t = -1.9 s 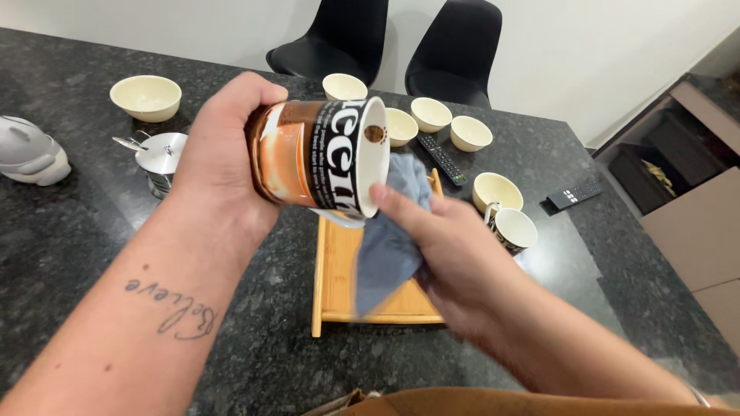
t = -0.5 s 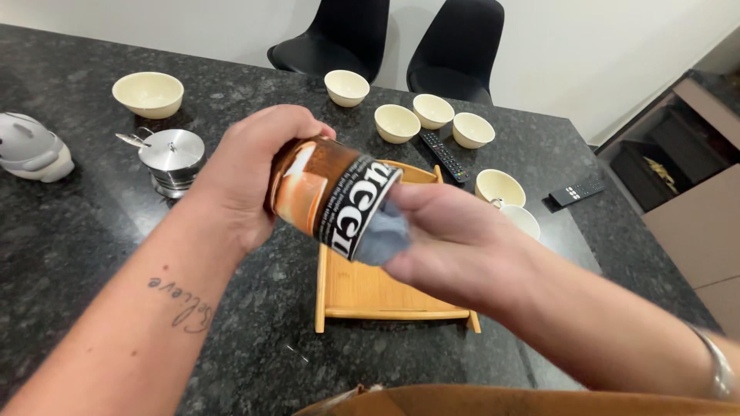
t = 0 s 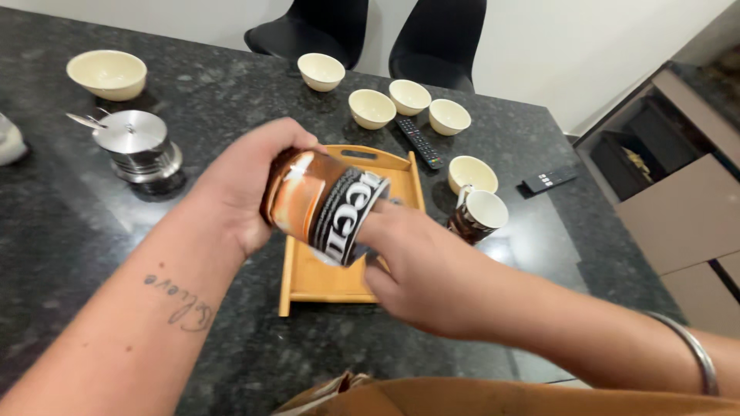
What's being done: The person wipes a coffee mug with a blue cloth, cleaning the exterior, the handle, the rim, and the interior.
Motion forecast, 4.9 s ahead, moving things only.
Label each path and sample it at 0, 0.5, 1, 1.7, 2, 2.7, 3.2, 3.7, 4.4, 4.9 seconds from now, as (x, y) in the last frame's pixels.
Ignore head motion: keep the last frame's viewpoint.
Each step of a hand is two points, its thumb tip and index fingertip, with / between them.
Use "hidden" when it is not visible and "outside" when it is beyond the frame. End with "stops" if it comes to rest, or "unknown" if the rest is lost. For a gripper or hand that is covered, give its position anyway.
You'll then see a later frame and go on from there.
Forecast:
brown cappuccino print mug: (327, 206) (382, 193) (461, 202) (483, 193) (430, 175) (449, 169) (425, 214) (471, 169) (485, 181) (520, 171)
blue cloth: (364, 245) (441, 223) (529, 134) (489, 103) (485, 117) (422, 82) (414, 123) (426, 87) (435, 114) (478, 104)
left hand: (304, 135)/(318, 147) (356, 136)/(371, 145) (445, 145)/(471, 155) (444, 109)/(445, 148) (404, 87)/(412, 120) (456, 195)/(459, 185) (420, 266)/(415, 225) (490, 204)/(481, 195) (467, 47)/(498, 109) (564, 71)/(514, 91)
right hand: (365, 272)/(343, 228) (419, 263)/(410, 200) (518, 142)/(469, 152) (494, 126)/(448, 130) (507, 132)/(446, 139) (437, 99)/(392, 85) (419, 139)/(399, 128) (443, 109)/(410, 126) (474, 113)/(443, 112) (495, 113)/(477, 97)

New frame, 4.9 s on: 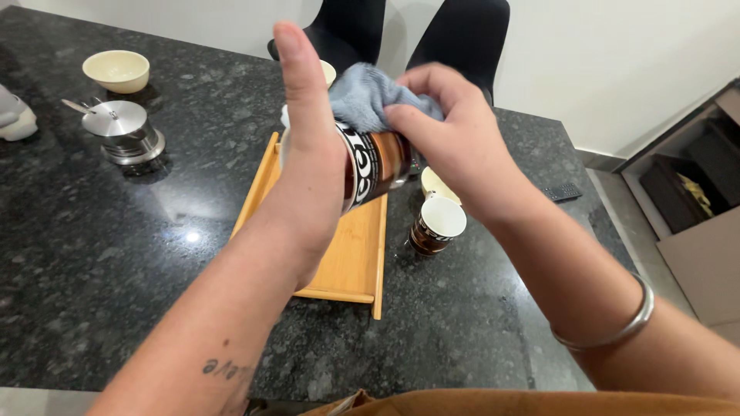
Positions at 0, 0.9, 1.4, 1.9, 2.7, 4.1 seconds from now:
brown cappuccino print mug: (372, 164) (307, 122) (312, 125) (312, 118) (302, 147) hidden
blue cloth: (370, 99) (369, 93) (368, 97) (358, 174) (391, 127) (447, 190)
left hand: (311, 52)/(405, 87) (248, 106)/(295, 86) (264, 102)/(310, 79) (262, 91)/(309, 71) (218, 61)/(300, 92) (404, 73)/(434, 169)
right hand: (382, 108)/(374, 93) (370, 70)/(356, 70) (389, 63)/(351, 63) (365, 147)/(334, 130) (390, 113)/(388, 123) (456, 174)/(444, 157)

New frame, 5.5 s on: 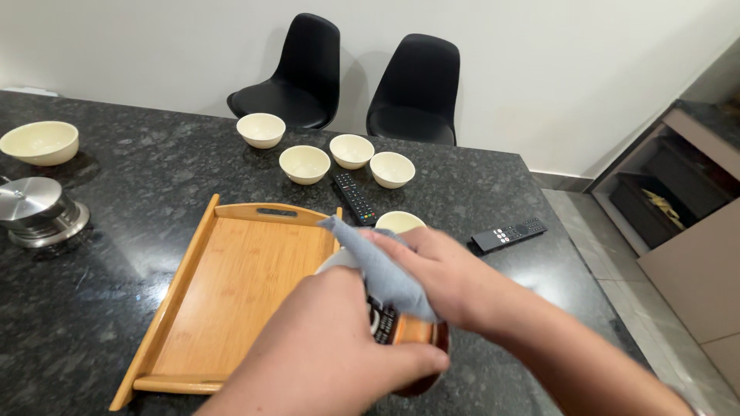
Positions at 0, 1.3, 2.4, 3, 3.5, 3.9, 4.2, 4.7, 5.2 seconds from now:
brown cappuccino print mug: (405, 332) (281, 204) (298, 216) (263, 235) (162, 245) (72, 220) (66, 223) (88, 222) (105, 207)
blue cloth: (387, 275) (322, 186) (429, 176) (293, 306) (173, 328) (61, 290) (93, 282) (74, 290) (113, 272)
left hand: (429, 360)/(392, 302) (196, 174)/(325, 145) (279, 154)/(312, 171) (231, 191)/(278, 194) (129, 199)/(173, 196) (29, 158)/(88, 181) (26, 173)/(72, 184) (53, 185)/(102, 194) (71, 200)/(122, 202)
right hand: (368, 238)/(375, 285) (350, 230)/(328, 170) (453, 171)/(430, 128) (285, 233)/(274, 208) (155, 282)/(155, 241) (37, 291)/(55, 209) (54, 262)/(75, 198) (58, 284)/(86, 234) (116, 228)/(123, 227)

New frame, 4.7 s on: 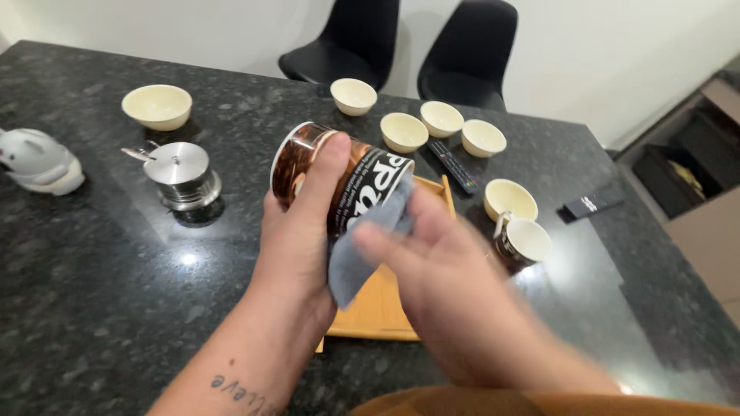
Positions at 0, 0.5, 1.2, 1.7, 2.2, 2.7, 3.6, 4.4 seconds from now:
brown cappuccino print mug: (341, 183) (384, 170) (372, 238) (390, 253) (363, 229) (351, 241) (335, 231) (332, 228)
blue cloth: (364, 245) (396, 231) (435, 230) (425, 254) (414, 282) (401, 280) (381, 282) (409, 264)
left hand: (341, 146)/(334, 156) (386, 162)/(375, 165) (389, 214)/(373, 184) (391, 180)/(397, 202) (362, 162)/(371, 189) (351, 164)/(355, 198) (325, 166)/(335, 189) (328, 166)/(344, 213)
right hand: (369, 238)/(351, 194) (422, 190)/(389, 189) (455, 195)/(420, 205) (399, 273)/(383, 245) (409, 273)/(390, 251) (384, 257)/(354, 234) (362, 290)/(357, 257) (407, 298)/(400, 268)

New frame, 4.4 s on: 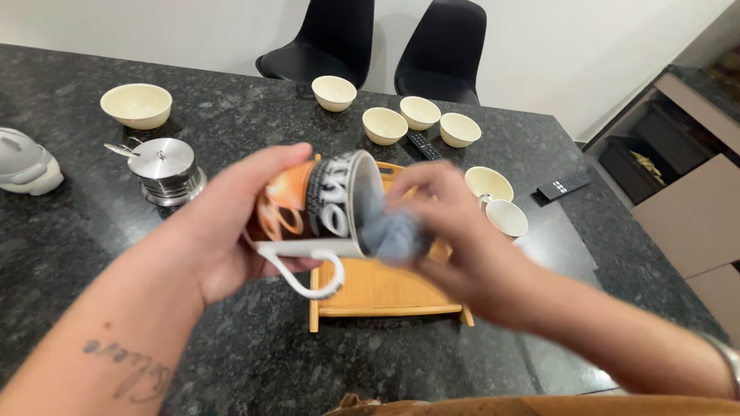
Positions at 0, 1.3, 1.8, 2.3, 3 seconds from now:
brown cappuccino print mug: (314, 208) (358, 262) (447, 227) (539, 209) (644, 137)
blue cloth: (391, 231) hidden (511, 183) (587, 151) (615, 198)
left hand: (305, 147)/(325, 193) (361, 194)/(370, 240) (442, 151)/(475, 171) (517, 159)/(537, 162) (607, 108)/(640, 114)
right hand: (392, 264)/(382, 235) (408, 320)/(390, 311) (503, 169)/(465, 172) (617, 158)/(558, 155) (633, 166)/(610, 165)

